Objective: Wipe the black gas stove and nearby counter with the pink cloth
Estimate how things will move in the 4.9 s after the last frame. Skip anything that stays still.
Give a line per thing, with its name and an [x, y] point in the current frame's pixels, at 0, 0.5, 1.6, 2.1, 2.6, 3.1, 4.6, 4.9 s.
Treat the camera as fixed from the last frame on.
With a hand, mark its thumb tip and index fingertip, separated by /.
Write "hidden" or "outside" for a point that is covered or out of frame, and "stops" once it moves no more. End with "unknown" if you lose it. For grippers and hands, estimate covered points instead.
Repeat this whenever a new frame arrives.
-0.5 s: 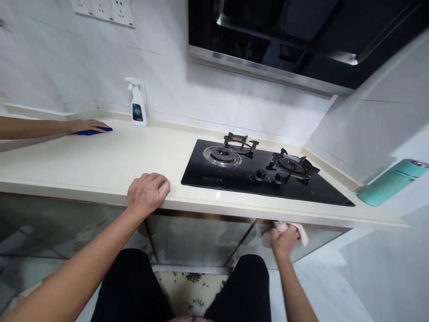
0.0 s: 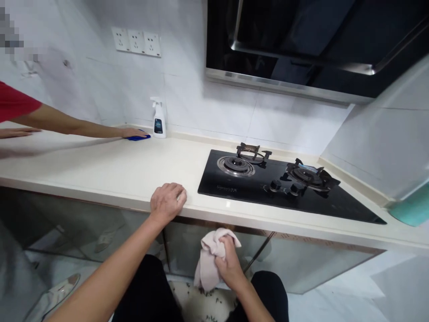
pink cloth: [214, 255] [231, 202] [227, 188] [222, 192] [228, 196] [218, 185] [206, 206] [165, 202]
left hand: [183, 191]/[184, 192] [183, 191]/[183, 194] [223, 164]/[224, 162] [204, 189]/[205, 183] [197, 195]/[205, 188] [188, 179]/[196, 173] [194, 195]/[193, 192] [156, 187]/[156, 181]
right hand: [219, 258]/[215, 241] [245, 201]/[244, 188] [242, 199]/[243, 183] [253, 191]/[249, 186] [270, 186]/[260, 179] [255, 196]/[246, 193] [226, 201]/[224, 198] [189, 202]/[189, 202]

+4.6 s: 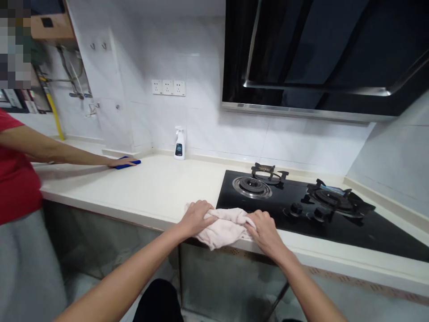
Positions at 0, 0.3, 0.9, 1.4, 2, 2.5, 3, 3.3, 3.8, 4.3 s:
pink cloth: [225, 228] [186, 221] [240, 203] [251, 207] [264, 198] [282, 217] [279, 218] [286, 233] [244, 213] [227, 222]
left hand: [213, 216]/[211, 212] [178, 206]/[178, 200] [211, 196]/[205, 193] [237, 177]/[233, 179] [261, 176]/[255, 169] [294, 223]/[285, 213] [305, 223]/[286, 203] [312, 250]/[307, 227] [261, 218]/[256, 204] [243, 229]/[242, 209]
right hand: [244, 223]/[242, 221] [208, 222]/[208, 222] [282, 179]/[280, 185] [283, 177]/[276, 180] [318, 187]/[301, 187] [325, 228]/[320, 227] [325, 229]/[322, 230] stops

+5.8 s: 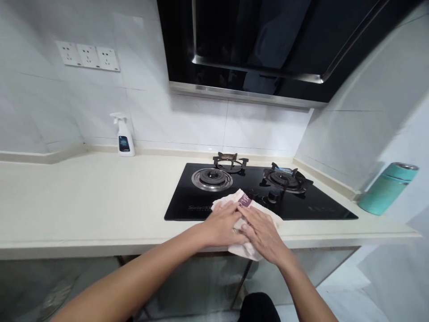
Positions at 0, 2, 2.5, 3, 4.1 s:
pink cloth: [246, 222] hidden [288, 167] [259, 185] [235, 184]
left hand: [249, 236]/[250, 210] [201, 220]/[203, 206] stops

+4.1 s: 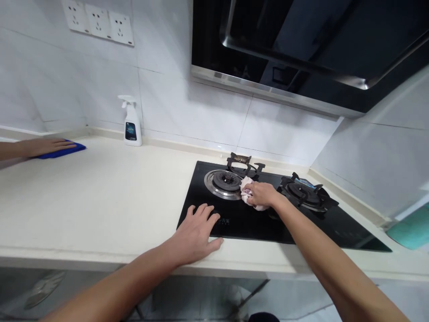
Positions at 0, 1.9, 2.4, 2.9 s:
pink cloth: [252, 193] [248, 224] [164, 227] [183, 241]
left hand: [219, 239]/[220, 218] [259, 239]/[251, 215] [170, 241]/[168, 219] [194, 264]/[186, 234]

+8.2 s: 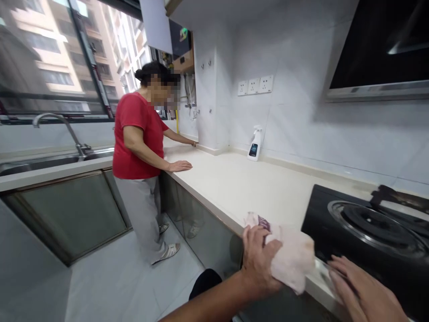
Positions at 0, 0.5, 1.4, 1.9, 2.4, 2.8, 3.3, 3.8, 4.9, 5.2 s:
pink cloth: [285, 250] [256, 236] [290, 264] outside hidden outside [365, 278] [322, 248] [314, 206] [321, 191]
left hand: [291, 279]/[280, 246] [251, 246]/[254, 231] [250, 224]/[253, 211] [268, 215]/[266, 209] [269, 216]/[267, 211] [268, 218]/[267, 212] [270, 222]/[268, 212] [269, 223]/[268, 216] [289, 214]/[283, 207] [289, 215]/[282, 209]
right hand: [333, 280]/[328, 267] [351, 272]/[340, 267] [260, 261]/[261, 232] outside/[380, 310] unknown

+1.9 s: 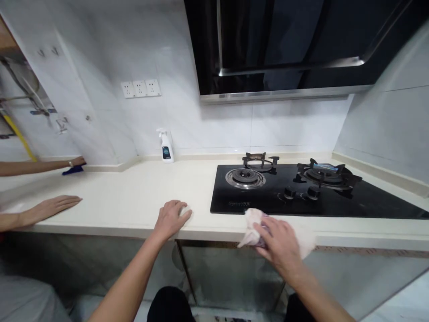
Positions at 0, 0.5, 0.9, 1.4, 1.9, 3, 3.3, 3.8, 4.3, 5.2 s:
pink cloth: [271, 233] [361, 241] [283, 228] [247, 215] [227, 212] [220, 186] [223, 174] [218, 182] [250, 194] [242, 173]
left hand: [188, 212]/[186, 208] [189, 213]/[187, 209] [189, 214]/[188, 209] [191, 217]/[189, 209] [190, 218]/[189, 212] [204, 202]/[201, 198] [205, 202]/[200, 200] [205, 201]/[201, 198] stops
right hand: [258, 246]/[253, 227] [349, 232]/[346, 211] [270, 219]/[268, 207] [227, 199]/[227, 195] [211, 200]/[206, 199] [216, 181]/[214, 177] [221, 168]/[223, 165] [213, 180]/[214, 176] [253, 190]/[253, 185] [235, 171]/[235, 170]

